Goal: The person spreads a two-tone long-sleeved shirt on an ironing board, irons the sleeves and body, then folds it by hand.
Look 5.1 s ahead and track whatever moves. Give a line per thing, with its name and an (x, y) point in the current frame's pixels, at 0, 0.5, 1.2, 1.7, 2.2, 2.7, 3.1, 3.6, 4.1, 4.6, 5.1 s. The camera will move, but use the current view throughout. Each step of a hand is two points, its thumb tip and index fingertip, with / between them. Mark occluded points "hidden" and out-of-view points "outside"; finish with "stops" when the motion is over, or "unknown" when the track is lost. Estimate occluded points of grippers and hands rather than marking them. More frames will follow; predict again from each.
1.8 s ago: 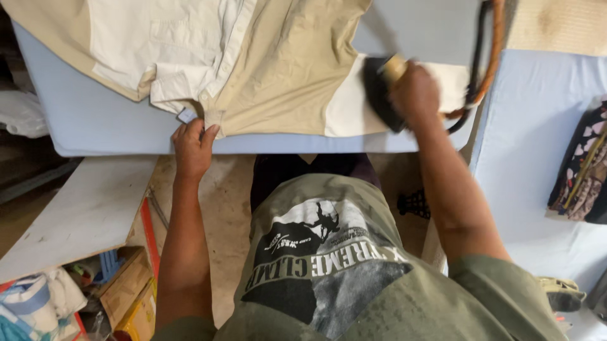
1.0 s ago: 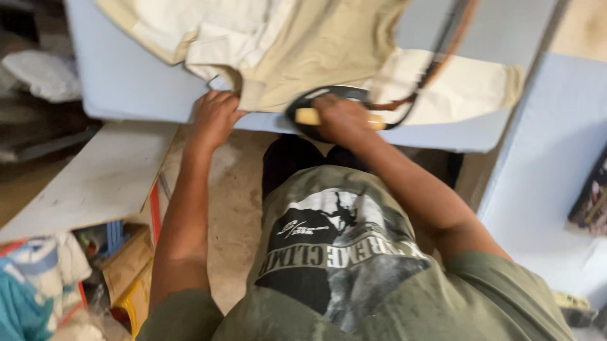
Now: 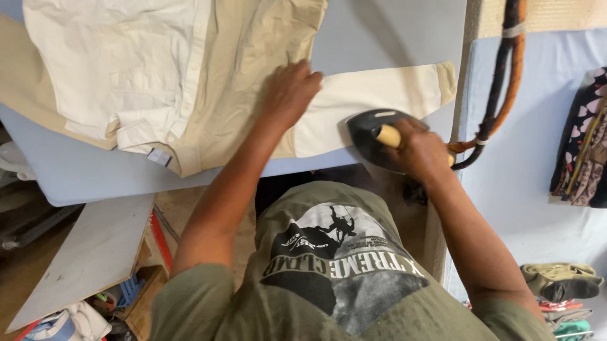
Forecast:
beige and white long-sleeved shirt: (204, 62) (204, 62) (235, 80) (233, 63) (239, 19) (223, 33) (234, 58) (268, 59) (264, 82) (281, 80) (461, 209)
black steam iron with wooden handle: (391, 140) (390, 97) (314, 156) (311, 166) (498, 112) (554, 31) (554, 45) (554, 65) stops
left hand: (316, 86)/(310, 86) (305, 64)/(303, 70) (206, 163)/(194, 158) (207, 168)/(202, 159) (208, 162)/(201, 154) (219, 176)/(211, 168) (199, 200)/(194, 188) (161, 171)/(156, 158) (134, 169)/(135, 160) (174, 171)/(176, 164) (355, 227)/(358, 218)
right hand: (388, 149)/(394, 125) (381, 104)/(389, 92) (326, 144)/(327, 132) (305, 161)/(307, 152) (477, 100)/(489, 87) (532, 20)/(565, 20) unknown

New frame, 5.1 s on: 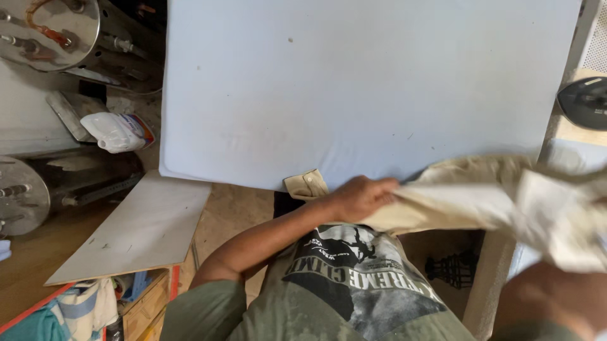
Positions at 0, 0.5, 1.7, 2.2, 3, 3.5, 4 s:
beige and white long-sleeved shirt: (493, 204) (363, 93) (362, 99) (357, 103) (357, 108) (358, 108) (357, 104)
left hand: (394, 199)/(395, 197) (242, 127)/(247, 129) (255, 172)/(257, 173) (258, 178)/(260, 178) (261, 178)/(262, 181) (252, 174)/(253, 182) (252, 171)/(248, 187)

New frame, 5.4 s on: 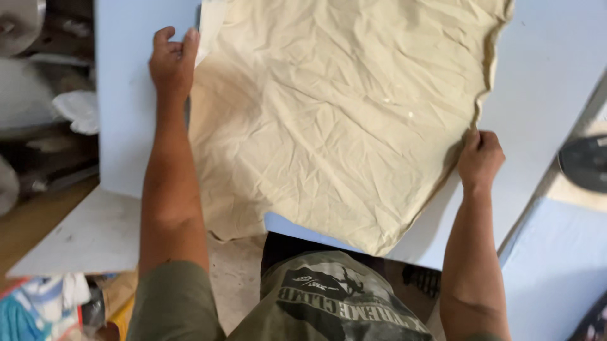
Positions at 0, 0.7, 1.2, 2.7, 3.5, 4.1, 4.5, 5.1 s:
beige and white long-sleeved shirt: (341, 104) (348, 106) (342, 105) (339, 111) (335, 112) (318, 107) stops
left hand: (193, 39)/(174, 33) (211, 18)/(199, 23) (202, 14)/(190, 17) (263, 46)/(240, 17) (400, 164)/(415, 124) (416, 171)/(434, 132) stops
right hand: (475, 130)/(476, 135) (506, 131)/(500, 149) (516, 128)/(513, 141) (478, 156)/(508, 140) (490, 151)/(512, 138) (484, 143)/(494, 131) (472, 160)/(488, 150) (482, 139)/(501, 128)

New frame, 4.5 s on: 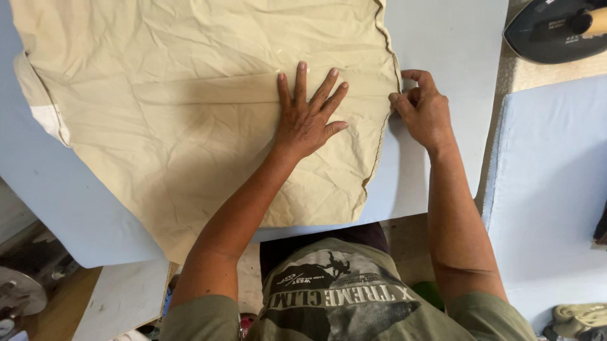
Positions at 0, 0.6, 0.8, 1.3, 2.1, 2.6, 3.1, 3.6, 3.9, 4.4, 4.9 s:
beige and white long-sleeved shirt: (228, 104) (228, 107) (234, 104) (228, 104) (228, 104) (228, 104) (255, 82) (254, 95) (256, 90) (280, 79) (269, 75)
black steam iron with wooden handle: (560, 30) (560, 30) (560, 30) (572, 9) (369, 75) (284, 79) (236, 76) (261, 62) (373, 56) (450, 46) (291, 78)
left hand: (348, 126)/(347, 84) (349, 124)/(348, 82) (352, 123)/(350, 81) (370, 114)/(358, 70) (301, 88)/(293, 61) unknown
right hand: (393, 92)/(407, 73) (394, 65)/(408, 45) (402, 78)/(416, 51) (565, 22)/(579, 9) (368, 74)/(364, 48) (280, 76)/(276, 56) (225, 70)/(228, 53) (246, 61)/(244, 46) (367, 48)/(375, 30) (457, 31)/(472, 24) (280, 76)/(285, 58)

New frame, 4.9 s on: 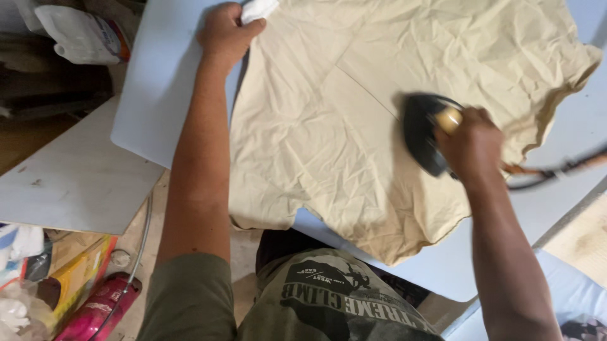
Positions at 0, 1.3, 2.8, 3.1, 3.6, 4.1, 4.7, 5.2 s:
beige and white long-sleeved shirt: (384, 104) (346, 102) (346, 102) (346, 102) (346, 102) (346, 102) (392, 104) (377, 121)
black steam iron with wooden handle: (438, 133) (518, 175) (570, 204) (570, 204) (494, 156) (374, 150) (282, 61) (429, 164)
left hand: (264, 24)/(249, 28) (352, 225)/(372, 204) (382, 158)/(376, 119) (399, 191)/(401, 154) (418, 202)/(427, 167) (208, 91)/(171, 82) (233, 102)/(221, 93) (250, 109)/(236, 98)
right hand: (439, 127)/(458, 118) (535, 171)/(576, 160) (453, 202)/(483, 191) (491, 199)/(515, 190) (510, 157)/(529, 151) (370, 150)/(391, 145) (279, 48)/(297, 41) (440, 157)/(456, 160)

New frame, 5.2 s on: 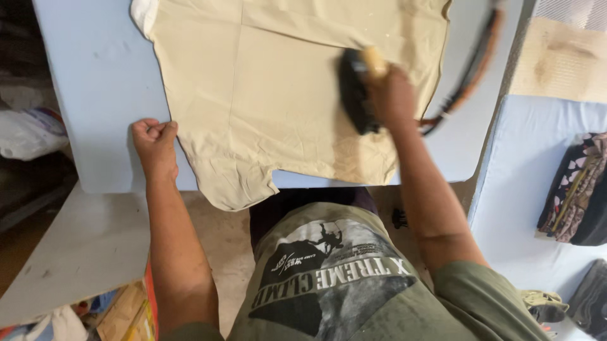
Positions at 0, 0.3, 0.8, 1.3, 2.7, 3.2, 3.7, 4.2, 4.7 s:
beige and white long-sleeved shirt: (299, 76) (306, 79) (283, 61) (290, 65) (253, 27) outside (227, 20) (234, 22) (269, 58)
black steam iron with wooden handle: (365, 90) (433, 96) (291, 80) (274, 100) (301, 64) (178, 23) (174, 33) (179, 32) (214, 148)
left hand: (173, 126)/(155, 122) (174, 130)/(155, 126) (177, 143)/(174, 146) (173, 131)/(173, 136) (168, 137)/(168, 138) (167, 136)/(168, 137) (160, 154)/(162, 154) (166, 150)/(169, 149) (118, 169)/(131, 169)
right hand: (369, 77)/(385, 73) (440, 86)/(455, 92) (283, 78)/(303, 69) (270, 97)/(282, 85) (290, 58)/(310, 50) (156, 11)/outside (153, 14)/(176, 2) (153, 13)/(180, 3) (206, 157)/(211, 132)

